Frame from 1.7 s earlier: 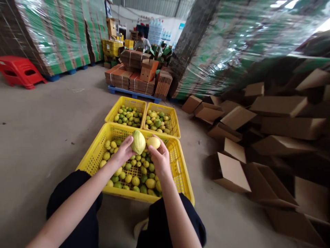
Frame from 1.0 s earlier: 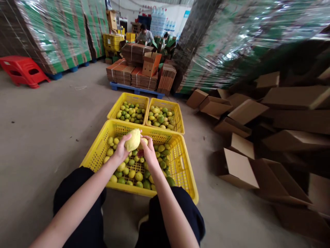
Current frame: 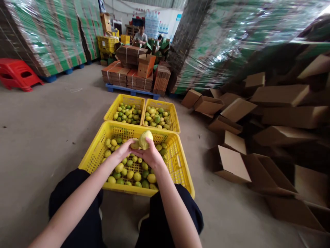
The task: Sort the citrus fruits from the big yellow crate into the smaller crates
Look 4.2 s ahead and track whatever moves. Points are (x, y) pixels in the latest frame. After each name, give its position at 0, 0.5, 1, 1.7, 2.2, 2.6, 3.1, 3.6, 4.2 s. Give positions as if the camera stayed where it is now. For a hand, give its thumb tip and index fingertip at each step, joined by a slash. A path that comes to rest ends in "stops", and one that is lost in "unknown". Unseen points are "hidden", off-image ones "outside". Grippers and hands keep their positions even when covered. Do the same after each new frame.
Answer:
large ridged green-yellow lemon: (145, 140) (149, 139) (148, 140) (147, 145) (150, 145) (151, 144) (150, 141) (146, 146) (148, 149)
small smooth yellow lemon: (135, 145) (132, 138) (135, 139) (134, 145) (130, 142) (133, 141) (138, 139) (134, 144) (134, 144)
left hand: (136, 141)/(138, 140) (138, 146)/(134, 135) (138, 144)/(134, 131) (138, 144)/(137, 140) (128, 135)/(134, 141) (129, 134)/(138, 143) (138, 143)/(134, 136) (141, 143)/(135, 138) (130, 136)/(137, 138)
right hand: (144, 136)/(138, 139) (143, 144)/(151, 133) (142, 146)/(152, 133) (143, 141)/(146, 141) (156, 135)/(149, 141) (155, 135)/(150, 140) (146, 145)/(153, 136) (148, 140)/(146, 140) (150, 138)/(147, 140)

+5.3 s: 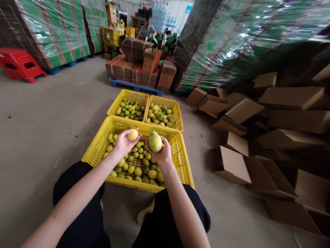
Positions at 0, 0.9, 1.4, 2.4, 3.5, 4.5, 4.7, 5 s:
large ridged green-yellow lemon: (155, 142) (154, 141) (149, 140) (153, 147) (162, 162) hidden hidden hidden
small smooth yellow lemon: (133, 135) (141, 136) (138, 133) (139, 137) hidden hidden hidden hidden
left hand: (133, 131)/(135, 127) (145, 142)/(142, 132) (136, 130)/(139, 127) (136, 134)/(143, 136) unknown
right hand: (159, 134)/(155, 135) (148, 144)/(156, 135) (151, 140)/(152, 137) (156, 137)/(150, 140) (161, 152)/(159, 154) (160, 181)/(157, 174) (163, 185)/(158, 178) (162, 187)/(158, 182)

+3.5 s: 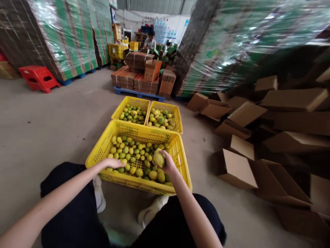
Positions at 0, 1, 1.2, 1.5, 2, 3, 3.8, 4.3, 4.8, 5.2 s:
large round yellow lemon: (153, 175) (153, 175) (153, 175) (153, 175) (153, 175) (127, 175) (131, 176) (129, 151) (135, 144) (136, 146)
right hand: (159, 151)/(157, 153) (158, 178)/(155, 171) (161, 182)/(156, 176) (161, 185)/(157, 180) (152, 168)/(153, 167) (125, 160)/(126, 161) (122, 165)/(120, 162) (148, 138)/(143, 143) (156, 140)/(155, 138) (148, 133)/(148, 131)

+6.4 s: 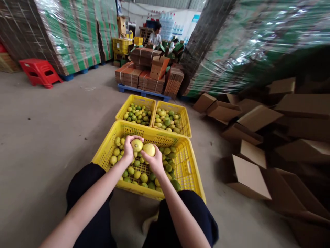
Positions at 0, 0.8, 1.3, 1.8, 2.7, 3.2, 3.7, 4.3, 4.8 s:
large round yellow lemon: (148, 150) (158, 148) (167, 150) (164, 147) (162, 141) (161, 140) (157, 141) (163, 145) (162, 150)
blemished yellow lemon: (137, 145) (137, 139) (136, 142) (141, 142) (147, 140) (148, 135) (143, 136) (143, 140) (138, 145)
left hand: (133, 136)/(139, 139) (137, 131)/(139, 133) (134, 137)/(140, 135) (140, 135)/(144, 138) (151, 150)/(147, 133) (144, 136)/(144, 132) (145, 135)/(144, 131) (152, 147)/(148, 134) (137, 131)/(143, 134)
right hand: (141, 151)/(146, 147) (167, 138)/(158, 142) (169, 142)/(165, 144) (168, 139)/(160, 142) (155, 146)/(167, 138) (162, 144)/(166, 139) (162, 143)/(160, 137) (153, 148)/(162, 137) (168, 140)/(159, 140)

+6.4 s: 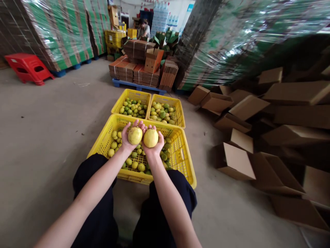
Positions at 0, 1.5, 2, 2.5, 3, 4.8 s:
large round yellow lemon: (151, 138) (163, 148) (156, 149) (150, 180) hidden hidden
blemished yellow lemon: (135, 136) (132, 168) hidden hidden hidden hidden
left hand: (130, 122)/(137, 118) (143, 162)/(141, 164) unknown
right hand: (159, 131)/(155, 127) (166, 141)/(165, 140) (156, 143)/(156, 144) (143, 163)/(143, 158) (164, 146)/(164, 147) (160, 157)/(159, 150)

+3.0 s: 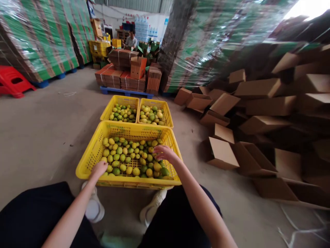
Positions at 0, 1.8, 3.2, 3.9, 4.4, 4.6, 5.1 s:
plump yellow-green lemon: hidden hidden hidden (132, 135) (128, 123) stops
light green lemon: hidden hidden (154, 163) (154, 137) (149, 129) (149, 127) (144, 128)
left hand: (106, 163)/(107, 167) (143, 154)/(140, 159) (141, 168)/(139, 165) (139, 136)/(136, 132) (133, 127)/(123, 121) (136, 129)/(125, 121) (135, 132)/(131, 118)
right hand: (154, 146)/(154, 147) (151, 158)/(150, 152) (158, 168)/(153, 159) (155, 132)/(148, 137) (154, 124)/(142, 124) (150, 126)/(144, 122) (142, 132)/(149, 127)

